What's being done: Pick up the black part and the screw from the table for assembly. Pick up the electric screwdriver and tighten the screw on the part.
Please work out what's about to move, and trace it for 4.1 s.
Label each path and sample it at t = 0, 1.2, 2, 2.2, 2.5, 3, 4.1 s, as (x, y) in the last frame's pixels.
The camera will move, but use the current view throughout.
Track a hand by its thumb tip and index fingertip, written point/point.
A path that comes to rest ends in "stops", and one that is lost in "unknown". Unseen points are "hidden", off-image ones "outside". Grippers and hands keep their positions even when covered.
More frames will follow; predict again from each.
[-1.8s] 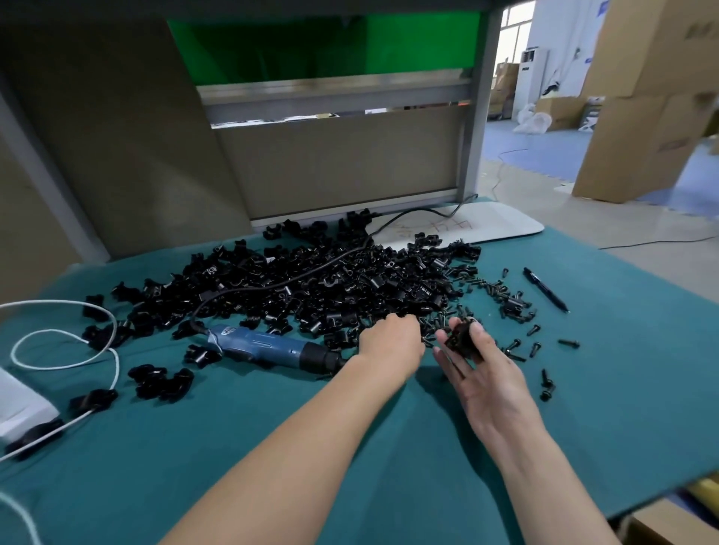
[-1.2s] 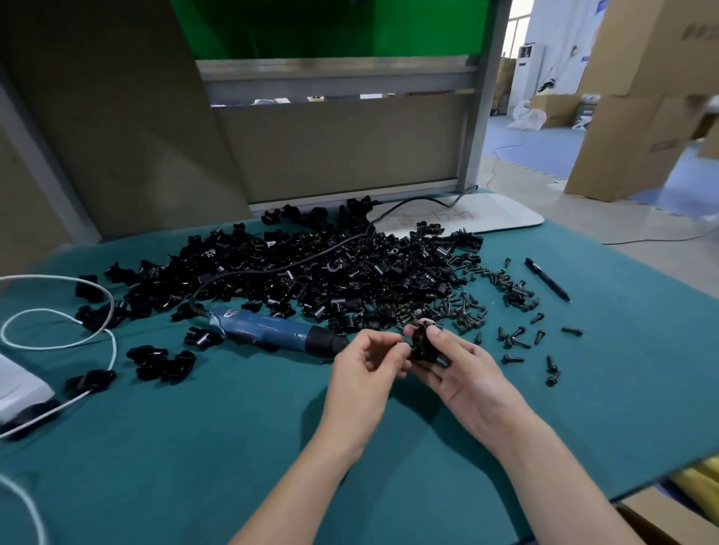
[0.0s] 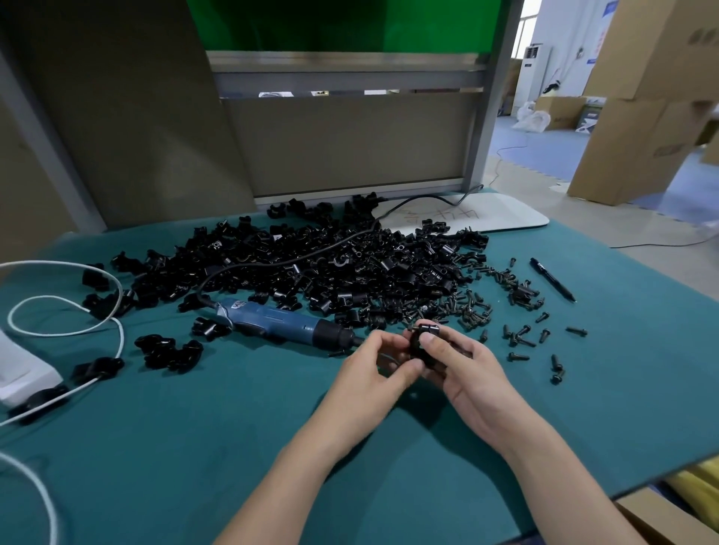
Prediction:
black clamp assembly: (427, 344) (428, 349) (421, 357) (416, 365) (409, 368) (326, 315) (422, 302)
blue electric screwdriver: (289, 327) (289, 327) (289, 327) (289, 327) (289, 327) (290, 321) (300, 283)
left hand: (417, 358)/(409, 349) (411, 360)/(403, 367) (380, 340)/(385, 352) (377, 340)/(384, 369) (376, 346)/(382, 367) (285, 302)/(288, 322) (304, 260)/(304, 268)
right hand: (424, 336)/(411, 325) (417, 344)/(405, 328) (402, 355)/(394, 335) (387, 368)/(385, 344) (388, 374)/(379, 350) (303, 327)/(299, 314) (413, 293)/(408, 286)

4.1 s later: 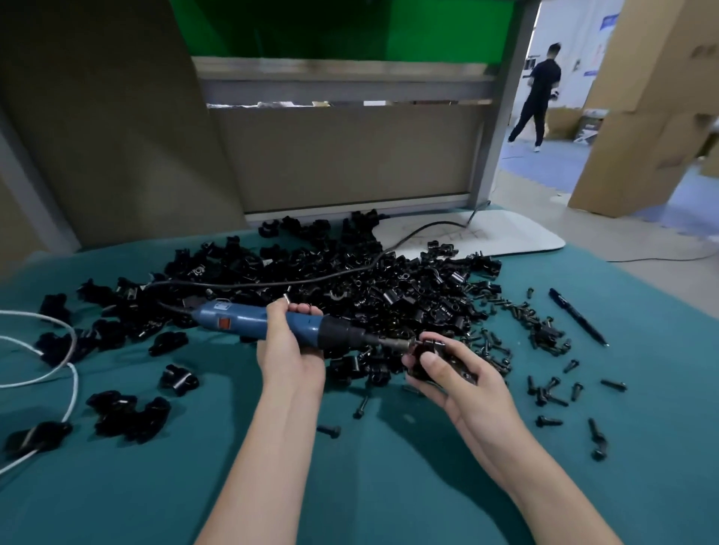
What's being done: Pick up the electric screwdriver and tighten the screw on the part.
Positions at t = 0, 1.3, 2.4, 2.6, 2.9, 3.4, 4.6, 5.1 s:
blue electric screwdriver: (290, 326) (297, 322) (298, 325) (300, 325) (302, 334) (298, 320) (298, 321) (284, 316)
left hand: (295, 297)/(295, 307) (305, 298)/(297, 305) (304, 294)/(296, 305) (305, 295)/(297, 306) (303, 302)/(295, 312) (304, 289)/(296, 299) (306, 292)/(299, 300) (292, 285)/(285, 293)
right hand: (427, 351)/(418, 334) (428, 356)/(417, 336) (426, 356)/(418, 336) (425, 357)/(418, 337) (422, 357)/(416, 336) (425, 355)/(416, 339) (426, 354)/(417, 335) (448, 345)/(433, 332)

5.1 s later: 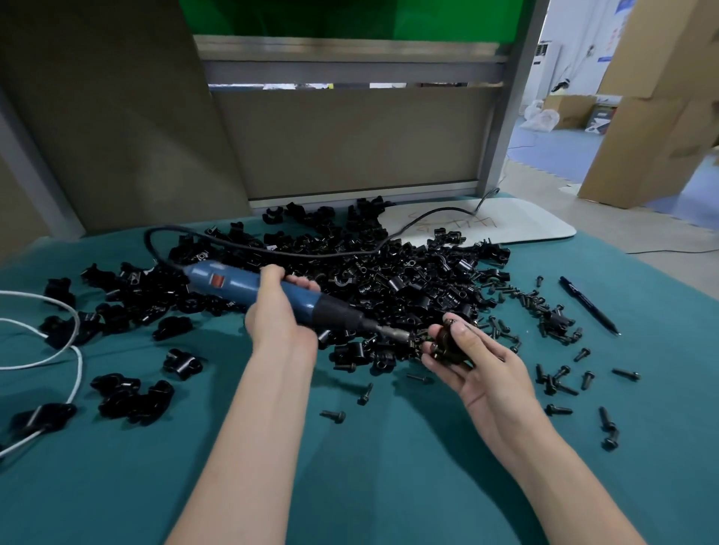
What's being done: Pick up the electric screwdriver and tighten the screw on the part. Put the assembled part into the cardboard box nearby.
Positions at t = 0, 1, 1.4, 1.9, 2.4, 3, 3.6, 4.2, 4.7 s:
black clamp assembly: (449, 344) (449, 347) (448, 347) (450, 347) (454, 344) (456, 347) (452, 352) (469, 394) (618, 455)
blue electric screwdriver: (288, 300) (310, 306) (310, 307) (313, 306) (314, 308) (316, 316) (308, 317) (309, 339) (295, 334)
left hand: (296, 269)/(289, 278) (317, 277)/(313, 285) (321, 279)/(315, 287) (323, 279)/(317, 288) (325, 283)/(317, 291) (324, 291)/(316, 299) (300, 283)/(300, 297) (302, 317)/(285, 323) (624, 443)/(604, 420)
right hand: (456, 331)/(440, 318) (448, 335)/(433, 325) (448, 335)/(435, 324) (449, 334)/(436, 324) (449, 332)/(437, 321) (445, 338)/(433, 324) (438, 340)/(428, 319) (462, 371)/(459, 355) (628, 419)/(608, 409)

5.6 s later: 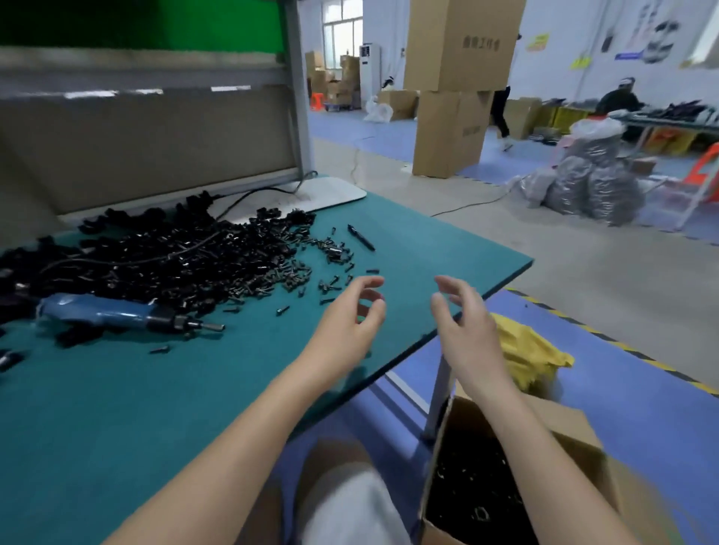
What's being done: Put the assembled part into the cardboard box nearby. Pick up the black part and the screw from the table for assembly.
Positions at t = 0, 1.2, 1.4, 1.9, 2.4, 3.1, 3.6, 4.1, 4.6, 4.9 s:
black clamp half: hidden outside outside hidden hidden hidden hidden hidden hidden (17, 345)
black clamp half: hidden hidden hidden hidden hidden outside (16, 273) (63, 294) (101, 326) (88, 322)
left hand: (382, 296)/(387, 280) outside outside outside outside outside outside outside outside (28, 322)/(31, 320)
right hand: (434, 292)/(433, 277) (142, 350)/(133, 330) (130, 353)/(121, 317) outside outside outside outside/(12, 268) (44, 276)/(52, 302) (82, 343)/(73, 336) (68, 344)/(71, 329)

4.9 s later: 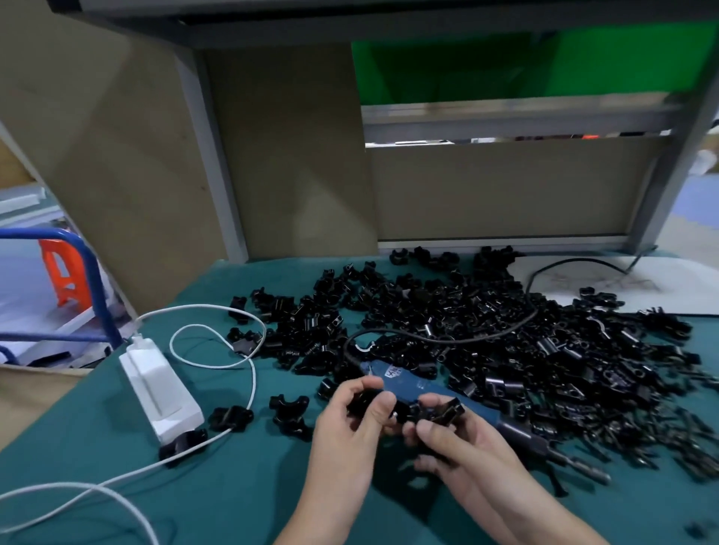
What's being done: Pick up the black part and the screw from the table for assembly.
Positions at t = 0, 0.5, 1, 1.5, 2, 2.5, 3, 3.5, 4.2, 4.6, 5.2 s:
black clamp half: (368, 405) (370, 408) (378, 399) (396, 402) (410, 409) (414, 409) (413, 412) (425, 411) outside outside (609, 478)
black clamp half: (435, 414) (440, 423) (445, 420) (452, 422) (441, 423) (433, 404) (431, 405) (448, 414) outside outside (638, 484)
left hand: (394, 396)/(386, 384) (373, 392)/(373, 386) (379, 396)/(387, 367) (408, 416)/(406, 381) (425, 423)/(413, 396) (423, 428)/(418, 391) (426, 439)/(421, 402) (434, 443)/(430, 401) (584, 432)/(579, 412) (608, 433)/(636, 421) (532, 454)/(559, 442)
right hand: (418, 440)/(411, 407) (413, 462)/(411, 414) (413, 454)/(421, 409) (424, 430)/(411, 412) (416, 433)/(415, 385) (425, 417)/(429, 375) (429, 423)/(434, 368) (426, 414)/(415, 386) outside outside (604, 480)/(584, 445)

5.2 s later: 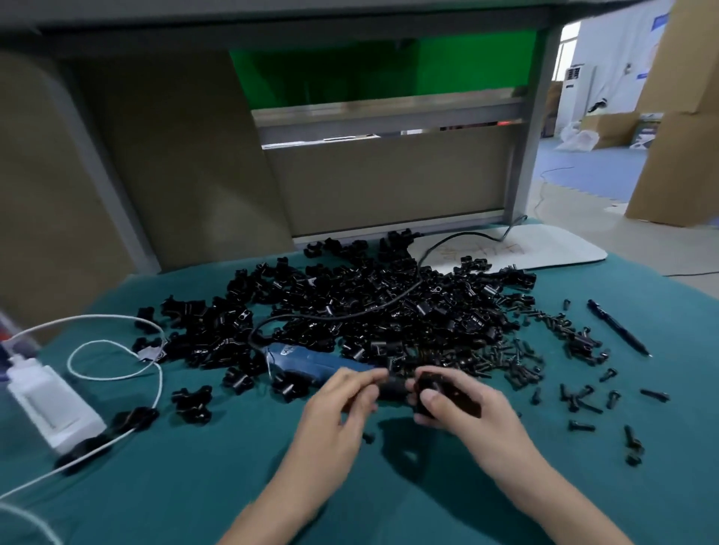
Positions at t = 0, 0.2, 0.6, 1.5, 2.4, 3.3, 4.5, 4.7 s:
black clamp half: (430, 393) (417, 404) (407, 417) (412, 421) stops
black clamp half: (448, 393) (435, 405) (427, 418) (431, 423) stops
small dark screw: (380, 382) (375, 396) (384, 406) (392, 410) stops
left hand: (377, 388)/(396, 375) (370, 403)/(368, 392) (382, 411)/(378, 404) (387, 420)/(389, 411) (397, 419)/(392, 415) (389, 421)/(389, 419) (384, 412)/(388, 424) (387, 416)/(388, 430)
right hand: (426, 396)/(416, 374) (410, 408)/(398, 387) (399, 426)/(389, 395) (397, 425)/(388, 400) (398, 429)/(389, 402) stops

